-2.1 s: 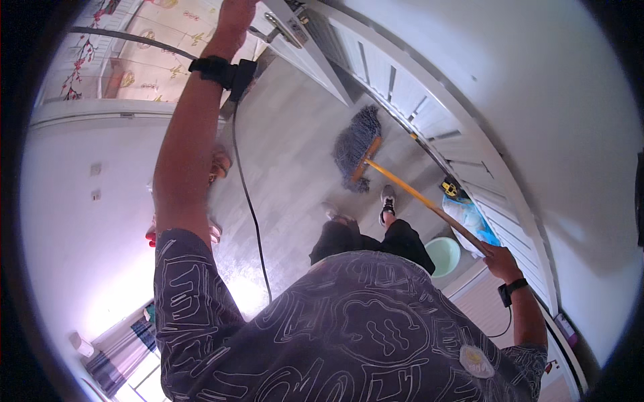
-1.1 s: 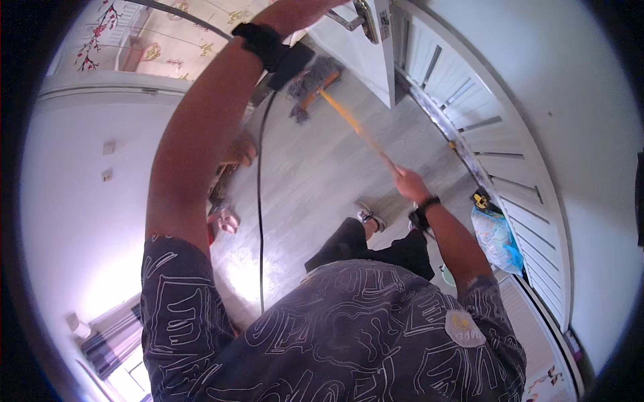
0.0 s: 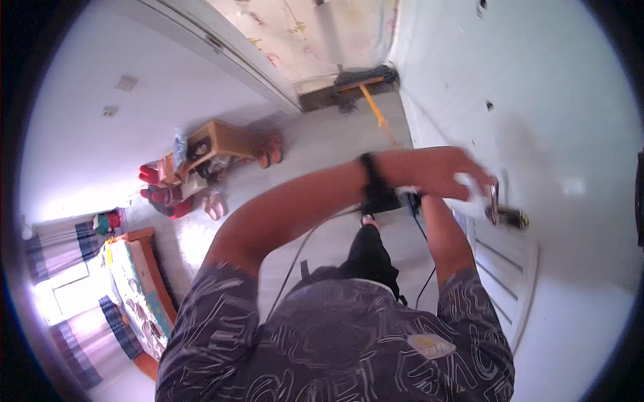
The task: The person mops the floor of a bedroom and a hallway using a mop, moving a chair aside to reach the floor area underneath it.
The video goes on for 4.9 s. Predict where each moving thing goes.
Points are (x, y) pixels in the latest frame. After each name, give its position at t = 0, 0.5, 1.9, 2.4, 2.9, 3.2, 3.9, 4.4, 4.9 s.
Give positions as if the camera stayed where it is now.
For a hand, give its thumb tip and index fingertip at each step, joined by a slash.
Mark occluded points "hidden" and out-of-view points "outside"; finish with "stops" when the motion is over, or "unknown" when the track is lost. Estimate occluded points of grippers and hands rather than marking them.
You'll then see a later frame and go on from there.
grey mop with yellow handle: (364, 89) (317, 82) (271, 62) (263, 80) (251, 115) (262, 127) (229, 104) (228, 112) (221, 104)
white door with metal handle: (463, 121) (451, 107) (451, 107) (451, 107) (451, 107) (451, 107) (451, 107) (451, 107) (463, 142)
patterned mesh door curtain: (317, 30) (317, 30) outside (263, 9) (262, 32) stops
left hand: (459, 194)/(481, 183) (227, 304)/(228, 302) (206, 293)/(212, 292) (217, 294)/(220, 291) (185, 229)/(189, 228) (185, 222)/(188, 222) (191, 163)/(198, 156) (235, 140)/(241, 132) (209, 114)/(213, 112)
right hand: (395, 167)/(398, 162) (365, 188)/(370, 193) (300, 109)/(302, 107) (318, 156)/(320, 158) (292, 212)/(295, 215) (291, 244)/(296, 249) (255, 152)/(254, 161) (275, 163)/(284, 152) (343, 183)/(356, 173)

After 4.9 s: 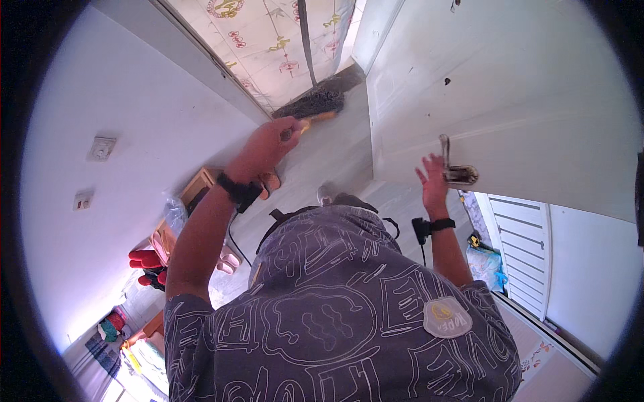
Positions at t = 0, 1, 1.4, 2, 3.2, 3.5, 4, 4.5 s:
grey mop with yellow handle: (311, 120) (319, 122) (308, 115) (294, 116) (312, 125) (295, 123) (279, 137) (259, 154)
white door with metal handle: (463, 111) (475, 105) (448, 94) stops
pair of brown slippers: (270, 184) (270, 184) (270, 184) (270, 184) (269, 189) (252, 206) (211, 202) (198, 196)
left hand: (298, 135)/(296, 131) (306, 151)/(304, 146) (318, 158)/(317, 150) (260, 197)/(262, 193) (269, 199)/(271, 195) (253, 212)/(256, 209) (215, 212)/(213, 208) (209, 209)/(205, 204)
right hand: (434, 167)/(435, 156) (505, 152)/(505, 151) (390, 146)/(383, 146) (353, 211)/(357, 216) (381, 259)/(384, 260) (379, 241)/(383, 239) (350, 248)/(355, 250) (327, 263)/(332, 263)

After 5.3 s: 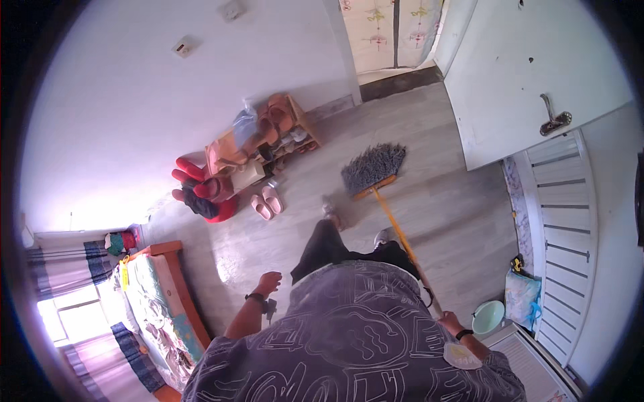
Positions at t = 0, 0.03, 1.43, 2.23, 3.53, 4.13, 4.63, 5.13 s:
grey mop with yellow handle: (375, 192) (371, 194) (287, 110) (365, 67) (307, 110) (312, 83) (347, 75) (350, 116)
left hand: (280, 281)/(283, 276) (277, 285)/(280, 280) (234, 194)/(237, 190) (298, 124)/(301, 119) (266, 214)/(267, 210) (225, 134)/(228, 130) (301, 134)/(302, 131) (282, 224)/(282, 222)
right hand: (439, 317)/(443, 314) (437, 317)/(440, 316) (269, 167)/(270, 171) (340, 122)/(340, 123) (296, 185)/(299, 188) (274, 136)/(275, 140) (337, 126)/(337, 127) (364, 173)/(370, 176)

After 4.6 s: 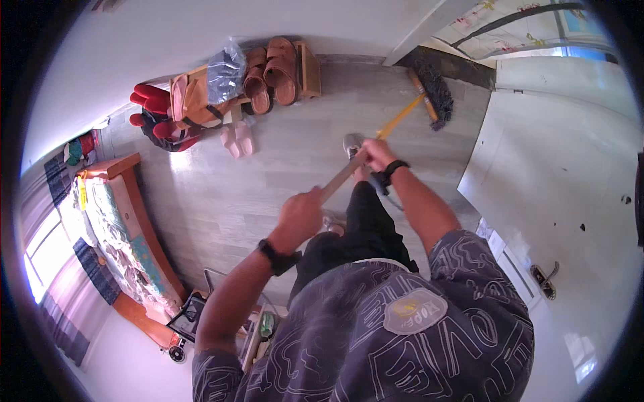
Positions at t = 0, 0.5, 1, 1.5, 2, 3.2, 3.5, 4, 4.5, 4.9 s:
grey mop with yellow handle: (420, 99) (392, 190) (373, 237) (388, 251) (383, 268) (354, 325) (381, 270) (326, 271) (285, 283) (289, 265)
left hand: (319, 206)/(321, 194) (270, 271)/(270, 263) (271, 320)/(273, 321) (296, 339)/(297, 336) (295, 342)/(298, 339) (272, 333)/(275, 330) (261, 341)/(263, 337) (249, 324)/(252, 323) (199, 289)/(202, 287) (194, 290)/(197, 288)
right hand: (365, 144)/(365, 145) (370, 240)/(375, 248) (380, 274)/(384, 275) (403, 307)/(404, 309) (394, 336)/(396, 334) (358, 352)/(360, 355) (376, 292)/(379, 294) (338, 324)/(339, 327) (299, 351)/(300, 353) (288, 341)/(288, 342)

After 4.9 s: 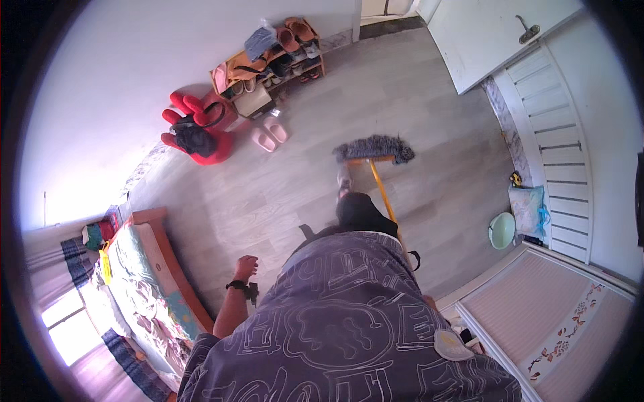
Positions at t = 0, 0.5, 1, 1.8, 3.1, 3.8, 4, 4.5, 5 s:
grey mop with yellow handle: (371, 164) (378, 49) (381, 41) (402, 75) outside outside outside outside outside
patterned mesh door curtain: (387, 8) (387, 8) (387, 8) (387, 8) (387, 8) outside outside outside outside
left hand: (254, 259)/(258, 258) (229, 192)/(233, 191) (222, 201)/(225, 203) (267, 95)/(264, 98) outside outside outside outside outside
right hand: (416, 297)/(416, 302) (377, 84)/(380, 86) (404, 122)/(404, 127) (395, 185)/(399, 187) outside outside outside outside outside

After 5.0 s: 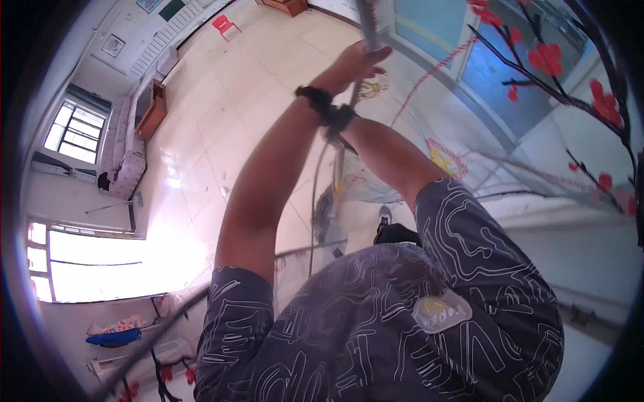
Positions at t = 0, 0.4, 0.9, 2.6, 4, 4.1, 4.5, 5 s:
grey mop with yellow handle: (337, 191) (320, 182) (298, 187) (200, 192) (254, 165) (269, 163) (282, 185) (269, 254)
patterned mesh door curtain: (423, 131) (393, 62) (209, 192) stops
left hand: (391, 50)/(384, 54) (374, 34)/(391, 26) (263, 271)/(262, 266) (229, 253)/(233, 256) (202, 229)/(205, 231) (200, 221)/(203, 223) (210, 191)/(214, 192) (213, 188)/(215, 189)
right hand: (337, 149)/(335, 148) (344, 125)/(347, 123) (412, 173)/(407, 171) (249, 160)/(253, 155) (291, 224)/(291, 228) (305, 242)/(308, 247) (271, 295)/(272, 305) (196, 309)/(200, 310)

